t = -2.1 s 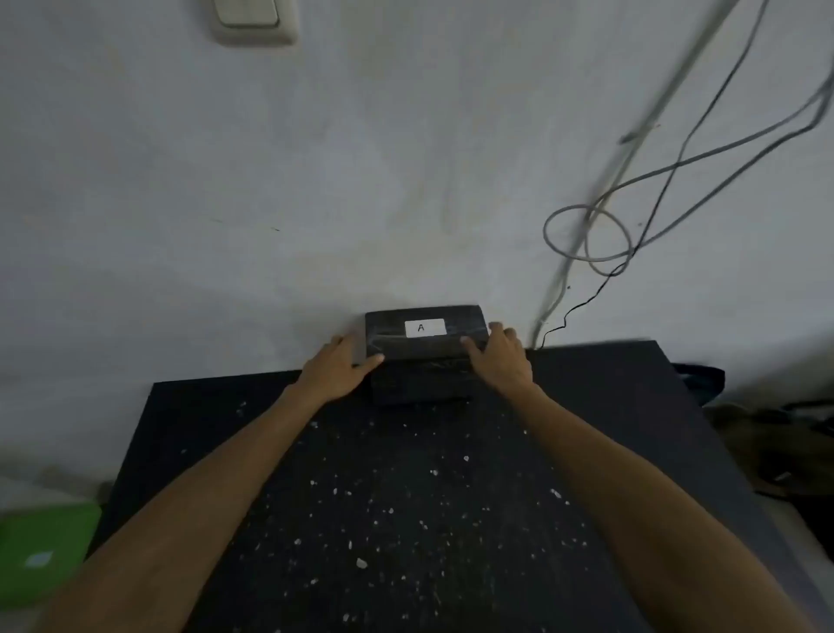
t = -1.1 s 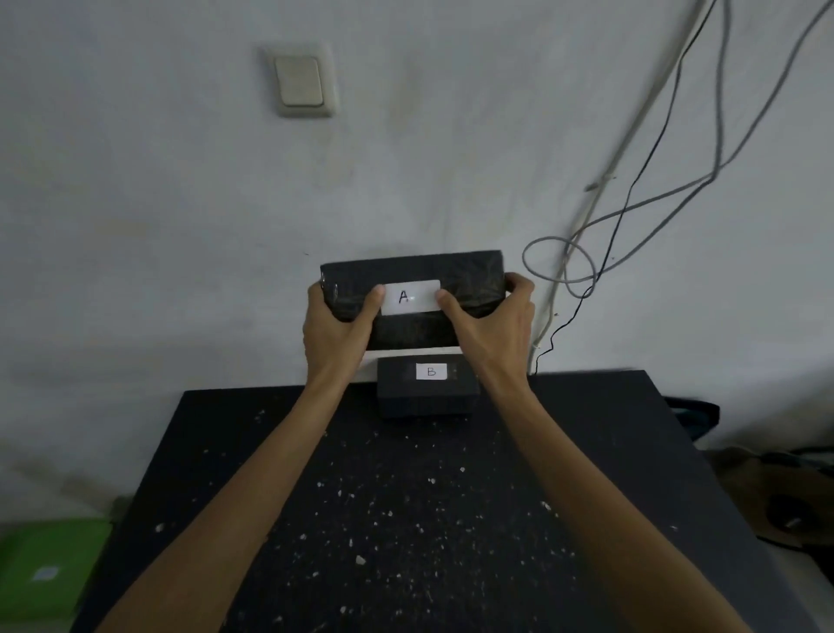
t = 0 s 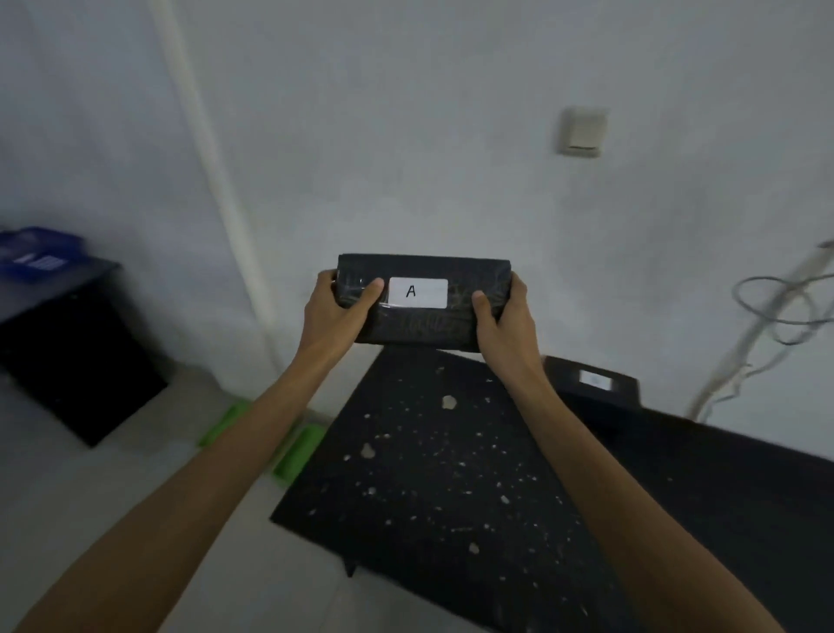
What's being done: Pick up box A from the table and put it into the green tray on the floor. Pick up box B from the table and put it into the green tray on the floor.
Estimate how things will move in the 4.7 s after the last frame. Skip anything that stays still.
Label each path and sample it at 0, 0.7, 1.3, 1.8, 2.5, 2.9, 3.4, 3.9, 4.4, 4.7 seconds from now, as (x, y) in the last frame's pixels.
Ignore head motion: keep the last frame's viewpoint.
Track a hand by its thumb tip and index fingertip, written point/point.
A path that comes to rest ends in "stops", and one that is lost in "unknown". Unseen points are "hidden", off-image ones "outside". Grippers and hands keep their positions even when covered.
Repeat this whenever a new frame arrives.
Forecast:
black wrapped box labelled A: (422, 299) (225, 387) (260, 415) (318, 442) (326, 444) stops
left hand: (382, 281)/(356, 273) (186, 370)/(176, 373) (237, 394)/(236, 392) (294, 429)/(298, 425) (305, 431)/(304, 426) (283, 377)/(285, 373) (297, 326)/(302, 322) (390, 384)/(400, 370) (505, 384)/(504, 370) (546, 385)/(535, 366)
right hand: (480, 291)/(504, 269) (251, 378)/(275, 373) (279, 407)/(289, 409) (331, 436)/(336, 439) (334, 440)/(339, 443) (305, 381)/(308, 386) (314, 346)/(328, 349) (444, 449)/(460, 457) (570, 418)/(583, 426) (601, 423)/(611, 421)

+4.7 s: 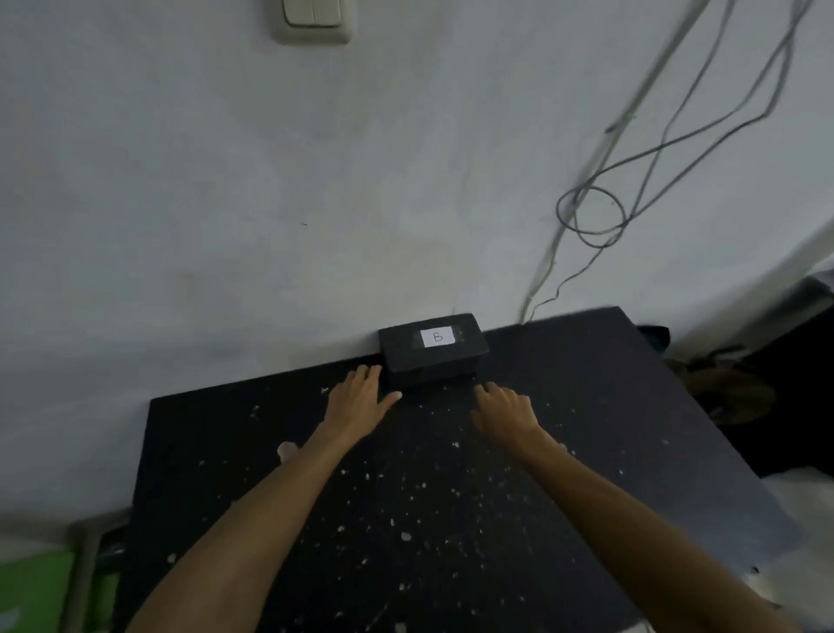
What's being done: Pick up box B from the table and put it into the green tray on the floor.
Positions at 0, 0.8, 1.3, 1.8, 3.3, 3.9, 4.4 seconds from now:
black box labelled B: (433, 348) (435, 347) (439, 274) (502, 191) outside outside outside
left hand: (399, 392)/(375, 366) (420, 337)/(384, 341) (420, 266)/(350, 247) (436, 179)/outside outside outside outside
right hand: (473, 409)/(480, 397) (460, 334)/(482, 334) (482, 264)/(517, 261) (682, 171)/(796, 72) outside outside outside

